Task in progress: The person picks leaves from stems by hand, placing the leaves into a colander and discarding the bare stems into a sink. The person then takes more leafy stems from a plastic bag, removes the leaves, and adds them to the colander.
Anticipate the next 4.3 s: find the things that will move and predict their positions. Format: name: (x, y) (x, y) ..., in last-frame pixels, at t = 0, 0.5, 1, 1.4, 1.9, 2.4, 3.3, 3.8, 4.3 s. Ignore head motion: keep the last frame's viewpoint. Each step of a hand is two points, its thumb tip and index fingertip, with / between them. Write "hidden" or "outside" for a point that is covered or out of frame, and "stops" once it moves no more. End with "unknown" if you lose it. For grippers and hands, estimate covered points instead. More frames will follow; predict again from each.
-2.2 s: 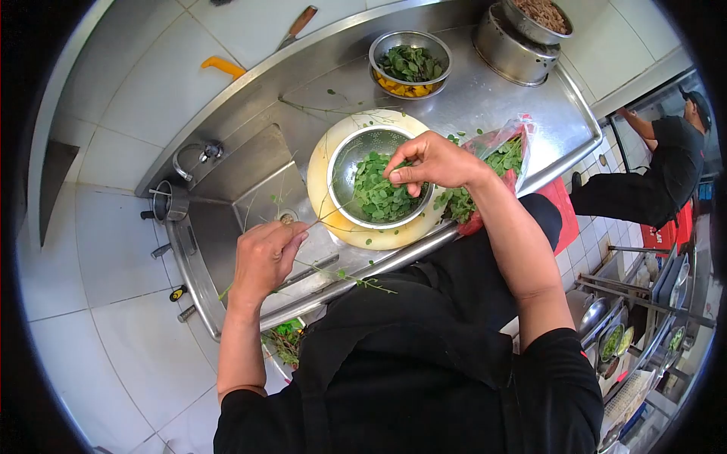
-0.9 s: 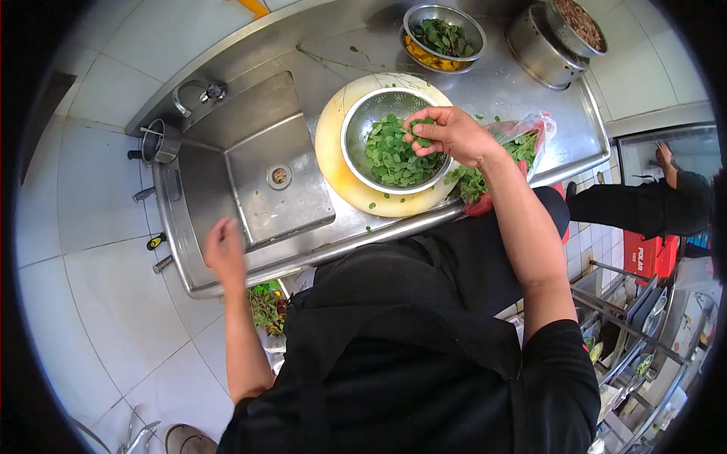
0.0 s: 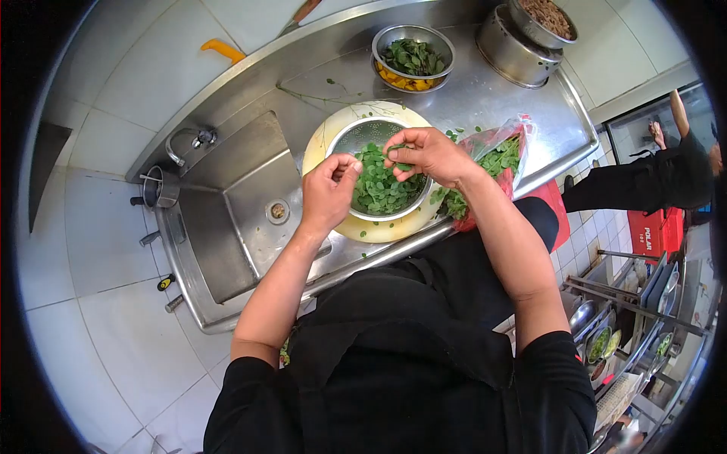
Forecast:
red and clear plastic bag of greens: (495, 166) (495, 166) (495, 166) (495, 166) (495, 166) (482, 166) (454, 189) (482, 174) (500, 172)
thin bare green stem: (316, 99) (316, 99) (316, 99) (316, 99) (313, 100) (259, 105) hidden hidden hidden
left hand: (359, 166)/(357, 166) (273, 336)/(277, 332) (236, 346)/(234, 339) (244, 225)/(238, 208) (321, 108)/(325, 97) (267, 147)/(257, 150) (238, 364)/(239, 372) (158, 255)/(144, 253) (412, 174)/(419, 145)
right hand: (392, 155)/(385, 153) (405, 143)/(389, 136) (401, 150)/(396, 142) (414, 127)/(412, 121) (452, 155)/(451, 148) (487, 135)/(487, 128) (472, 116)/(472, 110) (512, 132)/(511, 134) (503, 164)/(500, 162)

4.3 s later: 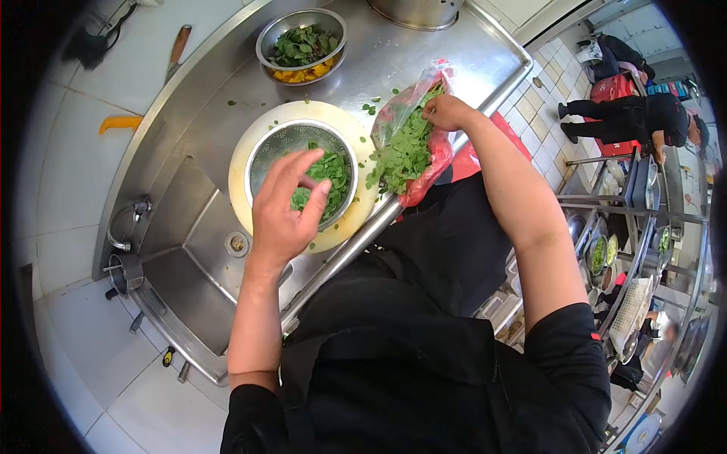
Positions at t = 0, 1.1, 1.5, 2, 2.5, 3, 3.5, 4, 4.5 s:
large leafy moringa branch: (407, 148) (497, 88) (427, 115) (273, 120) (263, 131) (271, 132) (286, 138) (293, 140) (227, 137)
left hand: (319, 185)/(312, 152) (277, 193)/(274, 177) (306, 155)/(306, 135) (267, 186)/(269, 175) (248, 198)/(253, 199) (267, 206)/(265, 202) (287, 206)/(283, 201) (289, 208)/(289, 208) (238, 196)/(242, 192)
right hand: (432, 119)/(429, 118) (518, 67)/(490, 62) (481, 87)/(431, 115) (319, 136)/(308, 119) (333, 147)/(324, 121) (361, 100)/(365, 72) (300, 213)/(292, 186) (300, 208)/(295, 199) (318, 164)/(308, 160)

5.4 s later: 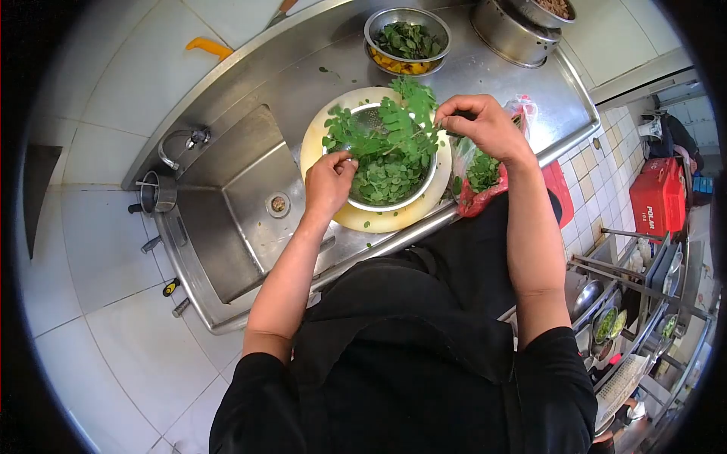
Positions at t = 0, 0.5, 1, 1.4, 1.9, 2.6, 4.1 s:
large leafy moringa branch: (377, 125) (388, 113) stops
small leafy moringa sprig: (407, 127) (390, 148) (376, 167) (377, 167) (374, 176) (361, 167) hidden
left hand: (353, 164)/(349, 157) (362, 168)/(358, 165) (362, 178)/(351, 171) (357, 173)/(341, 172) (346, 182)/(327, 180) (291, 199)/(272, 197) (388, 156)/(386, 147)
right hand: (445, 122)/(439, 120) (417, 139)/(411, 135) (373, 185)/(363, 156) (367, 179)/(367, 172) (375, 175)/(376, 174) (391, 159)/(392, 157) (394, 154)/(392, 151)

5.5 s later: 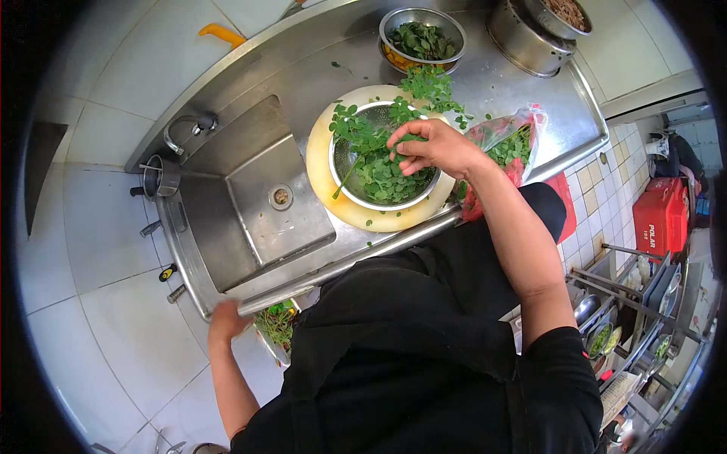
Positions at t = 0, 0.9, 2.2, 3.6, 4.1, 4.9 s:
small cluster of moringa leaves on twigs: (409, 143) (400, 152) (401, 143) (386, 143) (391, 141) (405, 132)
left hand: (251, 320)/(242, 305) (394, 159)/(392, 148) (370, 151)/(369, 141) (370, 155)/(369, 142) (366, 152)/(369, 139) (363, 148)/(366, 132)
right hand: (399, 149)/(393, 146) (409, 142)/(400, 145) (414, 142)/(408, 129) (396, 150)/(392, 140) (409, 141)/(405, 133) (419, 133)/(416, 127)

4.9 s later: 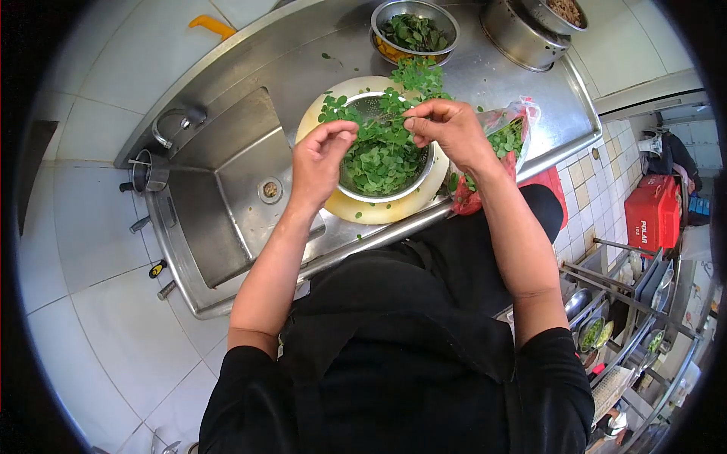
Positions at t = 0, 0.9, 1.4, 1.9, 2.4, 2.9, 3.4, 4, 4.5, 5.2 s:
small cluster of moringa leaves on twigs: (395, 123) (385, 128) (390, 122) (411, 104) (403, 114) (396, 118) (394, 125) (385, 132) (384, 139) (388, 134)
left hand: (352, 138)/(356, 123) (391, 135)/(386, 121) (376, 134)/(372, 125) (369, 153)/(373, 145) (363, 137)/(363, 128) (378, 133)/(377, 118) (386, 137)/(383, 130) (367, 137)/(365, 135) (376, 145)/(376, 137) (379, 139)/(376, 135)
right hand: (410, 123)/(406, 117) (398, 127)/(395, 125) (407, 120)/(404, 116) (425, 104)/(422, 100) (418, 112)/(414, 109) (410, 121)/(407, 117) (406, 124)/(402, 122) (404, 129)/(399, 125) (392, 140)/(387, 134) (397, 137)/(394, 135)

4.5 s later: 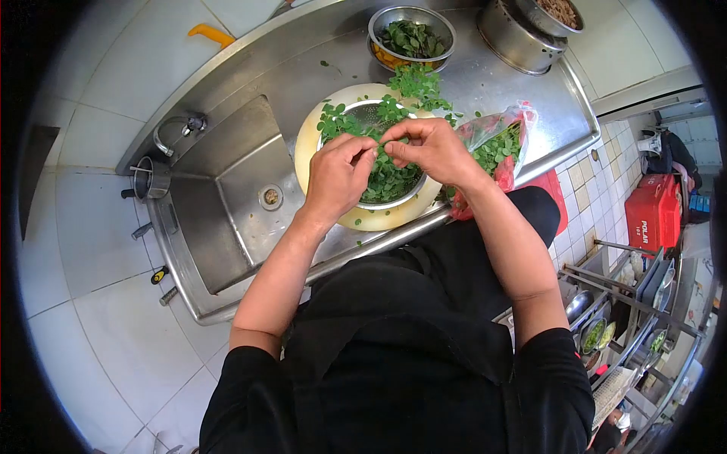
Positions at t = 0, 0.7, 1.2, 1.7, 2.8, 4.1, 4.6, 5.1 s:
left hand: (374, 153)/(373, 145) (376, 147)/(374, 143) (368, 140)/(365, 137) (375, 144)/(372, 143) (261, 346)/(257, 340) (367, 151)/(367, 152) (358, 156)/(360, 150) (351, 162)/(352, 158)
right hand: (389, 147)/(384, 141) (394, 145)/(391, 143) (390, 146)/(389, 143) (389, 145)/(389, 140) (392, 156)/(392, 156) (377, 158)/(377, 151) (391, 150)/(390, 149) (373, 181)/(381, 171)

